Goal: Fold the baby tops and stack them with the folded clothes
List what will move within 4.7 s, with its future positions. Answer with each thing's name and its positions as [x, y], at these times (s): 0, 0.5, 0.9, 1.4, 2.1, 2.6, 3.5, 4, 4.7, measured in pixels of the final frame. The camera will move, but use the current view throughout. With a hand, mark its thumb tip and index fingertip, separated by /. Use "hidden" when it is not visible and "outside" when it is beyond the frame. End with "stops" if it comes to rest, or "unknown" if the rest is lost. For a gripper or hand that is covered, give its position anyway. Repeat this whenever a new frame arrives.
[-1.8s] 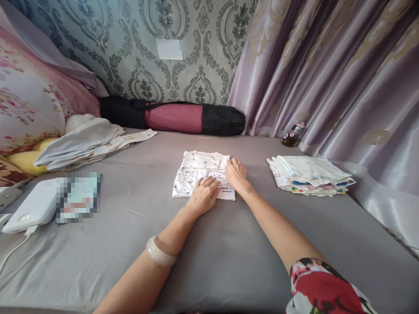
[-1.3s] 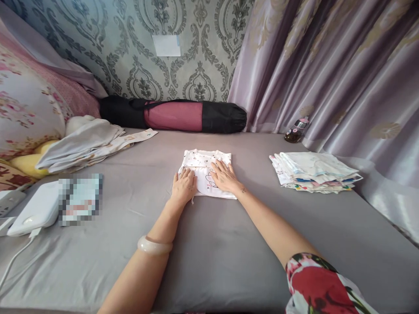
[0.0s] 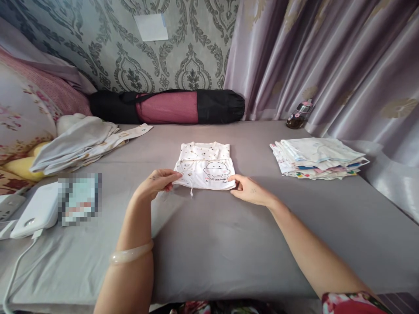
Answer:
white patterned baby top: [205, 167] [205, 166] [205, 166] [208, 178] [207, 171] [208, 166] stops
left hand: [184, 175]/[182, 178] [180, 181]/[182, 175] [184, 181]/[190, 178] [185, 197]/[193, 197] [186, 170]/[189, 169] [184, 160]/[187, 158] [183, 156]/[181, 159] [198, 160]/[198, 159] [204, 165]/[204, 160]
right hand: [232, 191]/[227, 183] [232, 179]/[224, 177] [237, 180]/[224, 179] [245, 194]/[234, 194] [239, 169]/[229, 168] [233, 160]/[227, 160] [232, 156]/[231, 158] [220, 157]/[216, 155] [207, 167]/[204, 159]

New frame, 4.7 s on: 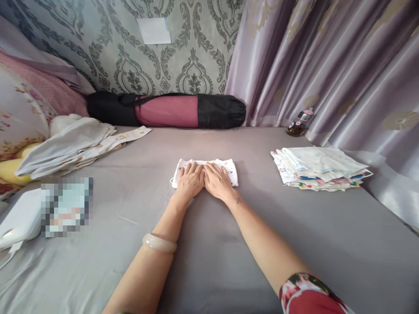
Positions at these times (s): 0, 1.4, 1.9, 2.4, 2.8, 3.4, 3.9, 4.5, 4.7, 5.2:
left hand: [203, 172]/[203, 166] [189, 171]/[183, 163] [199, 171]/[196, 165] [199, 171]/[197, 165] [204, 173]/[204, 167] [204, 173]/[206, 166] [195, 168]/[199, 164] [181, 168]/[186, 165] [180, 167]/[185, 164] [177, 164]/[181, 162]
right hand: [206, 174]/[202, 166] [221, 169]/[226, 162] [212, 171]/[213, 163] [212, 171]/[213, 163] [209, 174]/[207, 165] [207, 173]/[205, 165] [208, 175]/[204, 167] [192, 174]/[193, 165] [192, 174]/[194, 165] [184, 172]/[187, 164]

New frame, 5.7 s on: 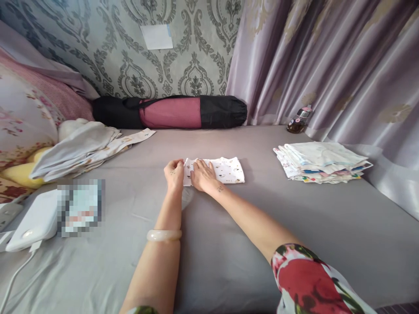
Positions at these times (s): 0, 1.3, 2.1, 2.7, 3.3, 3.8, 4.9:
left hand: [181, 164]/[184, 160] [175, 163]/[177, 159] [204, 169]/[206, 167] [208, 168]/[207, 163] [209, 171]/[209, 166] [203, 168]/[201, 162] [192, 166]/[193, 160]
right hand: [191, 171]/[192, 163] [181, 175]/[181, 164] [208, 172]/[206, 165] [213, 169]/[213, 161] [215, 171]/[215, 164] [221, 166]/[227, 159] [231, 165]/[228, 161]

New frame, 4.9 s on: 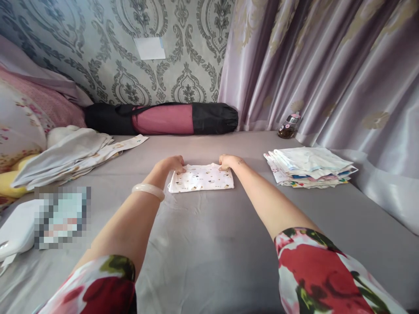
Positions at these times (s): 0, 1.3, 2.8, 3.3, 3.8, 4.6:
white patterned baby top: [202, 178] [201, 173] [202, 188] stops
left hand: [183, 172]/[184, 166] [179, 165]/[179, 165] [171, 201]/[179, 198] [202, 184]/[205, 177] [202, 186]/[205, 176] [198, 183]/[198, 174]
right hand: [222, 171]/[219, 166] [229, 165]/[226, 165] [237, 195]/[226, 196] [205, 184]/[201, 176] [206, 185]/[202, 176] [202, 184]/[199, 174]

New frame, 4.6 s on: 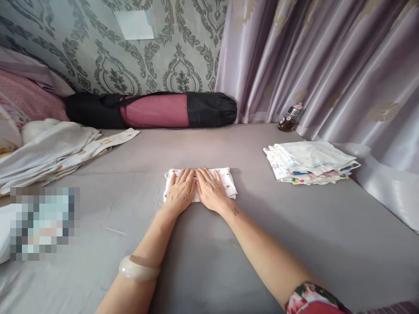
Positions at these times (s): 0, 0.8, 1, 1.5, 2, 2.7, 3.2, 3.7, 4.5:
left hand: [194, 181]/[195, 172] [196, 183]/[194, 171] [192, 181]/[192, 171] [194, 184]/[191, 172] [191, 182]/[188, 173] [187, 181]/[183, 172] [184, 179]/[185, 173] [181, 181]/[184, 173] [153, 178]/[154, 172]
right hand: [198, 182]/[195, 172] [202, 182]/[200, 171] [205, 183]/[202, 169] [204, 183]/[205, 171] [207, 182]/[210, 170] [212, 181]/[217, 171] [215, 181]/[217, 170] [217, 183]/[217, 172] [199, 180]/[199, 170]

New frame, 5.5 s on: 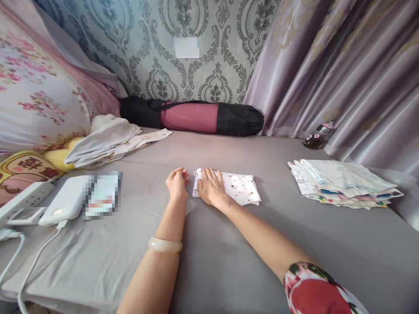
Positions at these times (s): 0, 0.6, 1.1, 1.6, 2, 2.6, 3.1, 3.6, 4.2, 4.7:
left hand: [183, 172]/[183, 169] [183, 172]/[183, 169] [195, 171]/[196, 165] [218, 184]/[220, 176] [220, 183]/[222, 175] [221, 184]/[218, 175] [215, 182]/[213, 174] [210, 181]/[204, 172] [199, 179]/[194, 182] [210, 180]/[200, 180]
right hand: [199, 180]/[202, 170] [191, 180]/[196, 170] [206, 178]/[207, 167] [222, 185]/[222, 174] [228, 183]/[229, 172] [230, 183]/[232, 175] [230, 183]/[235, 174] [233, 183]/[239, 175] [259, 183]/[259, 191] [250, 189]/[251, 194]

